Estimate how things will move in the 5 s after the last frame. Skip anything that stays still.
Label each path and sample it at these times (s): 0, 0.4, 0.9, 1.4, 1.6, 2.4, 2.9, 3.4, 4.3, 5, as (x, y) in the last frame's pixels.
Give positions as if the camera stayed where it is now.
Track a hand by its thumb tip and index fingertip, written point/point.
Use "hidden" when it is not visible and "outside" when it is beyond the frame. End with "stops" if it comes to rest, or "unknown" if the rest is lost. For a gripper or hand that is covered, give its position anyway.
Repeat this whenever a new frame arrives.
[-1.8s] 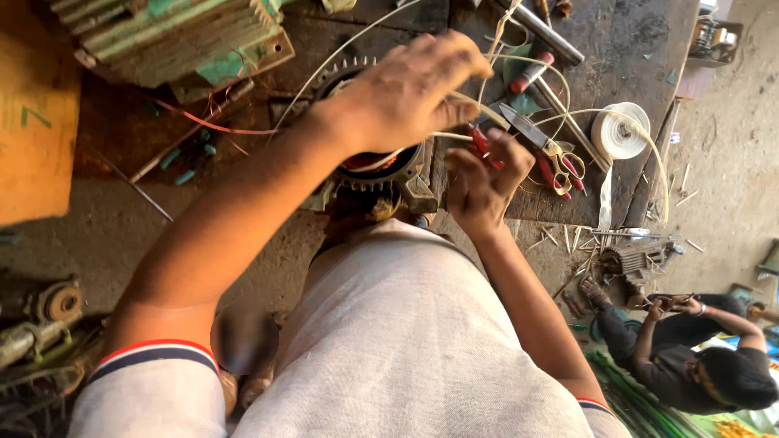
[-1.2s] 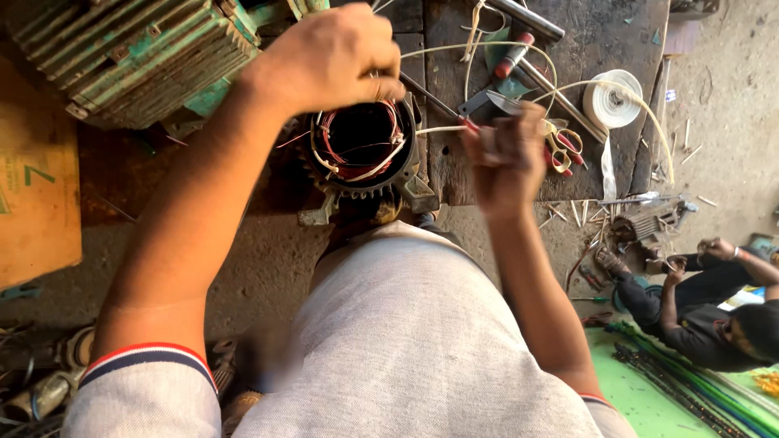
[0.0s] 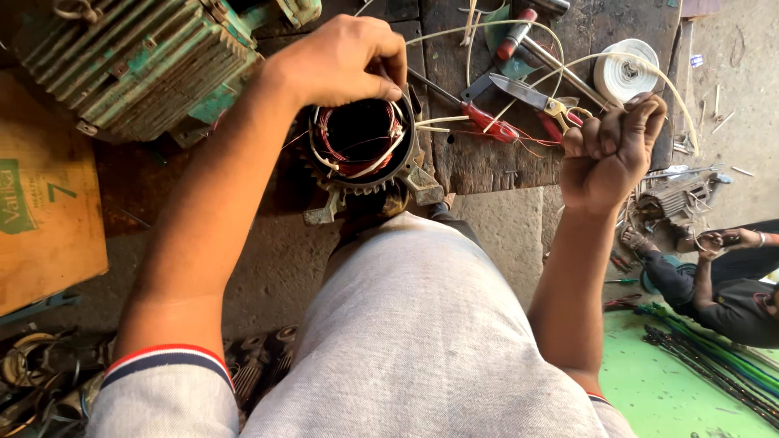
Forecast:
motor stator with copper windings: (360, 137) (356, 138) (352, 140) (352, 149) (350, 151) (309, 99) (287, 78) stops
left hand: (398, 96)/(395, 77) (401, 96)/(394, 79) (396, 99)/(381, 89) (396, 114)/(383, 106) (387, 115)/(379, 105) (341, 65)/(325, 41) (411, 119)/(413, 105) (359, 94)/(333, 98) outside (346, 63)/(331, 69)
right hand: (651, 110)/(638, 115) (643, 107)/(630, 114) (640, 99)/(617, 108) (665, 79)/(641, 88) (626, 73)/(611, 88) (441, 138)/(438, 130) (507, 190)/(503, 192) (545, 127)/(540, 113) (376, 22)/(370, 20) (426, 54)/(424, 56)

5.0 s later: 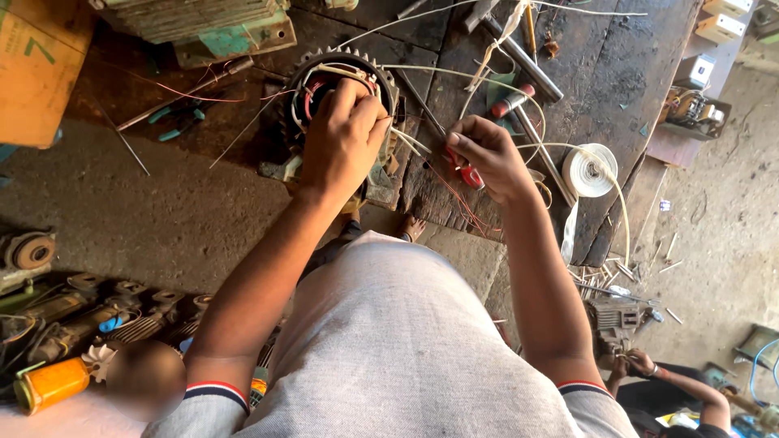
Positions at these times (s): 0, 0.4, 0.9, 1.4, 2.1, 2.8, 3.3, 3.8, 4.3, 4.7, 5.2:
long cream insulation sleeve: (408, 18) (408, 18) (408, 18) (408, 18) (408, 18) (408, 18) (408, 18) (347, 40) (367, 106) (404, 68) (390, 24)
left hand: (388, 119)/(376, 119) (300, 94)/(283, 107) (336, 81)/(336, 71) (349, 67)/(362, 76) (287, 77)/(285, 86) (197, 94)/(212, 100) (226, 136)/(211, 124) (245, 279)/(246, 270) (275, 86)/(272, 82) (285, 81)/(274, 80) (287, 84)/(274, 80)
right hand: (451, 137)/(450, 138) (414, 192)/(426, 147) (376, 79)/(349, 63) (442, 136)/(444, 131) (481, 168)/(490, 139) (532, 171)/(534, 167) (528, 209)/(528, 205) (323, 273)/(308, 226) (346, 121)/(339, 112) (400, 46)/(393, 42) outside

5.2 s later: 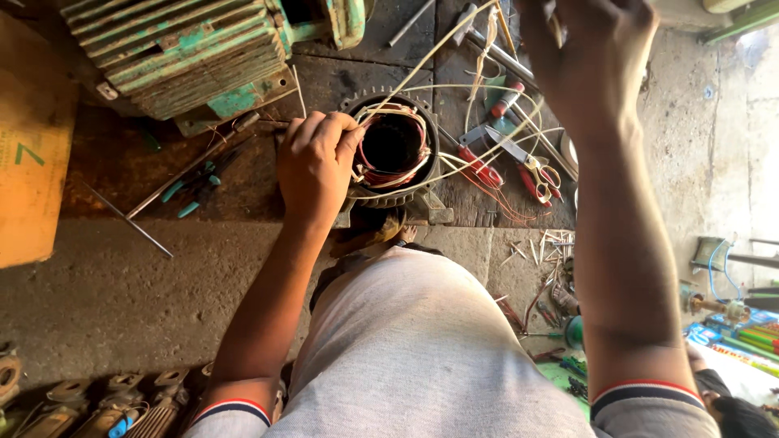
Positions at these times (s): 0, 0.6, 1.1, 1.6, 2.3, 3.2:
brass-handled scissors: (528, 161) (528, 161) (528, 161) (539, 177) (545, 200) (597, 175)
long cream insulation sleeve: (432, 51) (470, 233) (537, 138) (587, 67) (562, 109) (588, 63)
left hand: (363, 128)/(351, 127) (474, 234)/(484, 219) unknown
right hand: (541, 8)/(536, 2) (481, 246)/(483, 235) (547, 192)/(549, 175) (544, 202)/(540, 202) (542, 223)/(538, 239) (629, 190)/(617, 199)

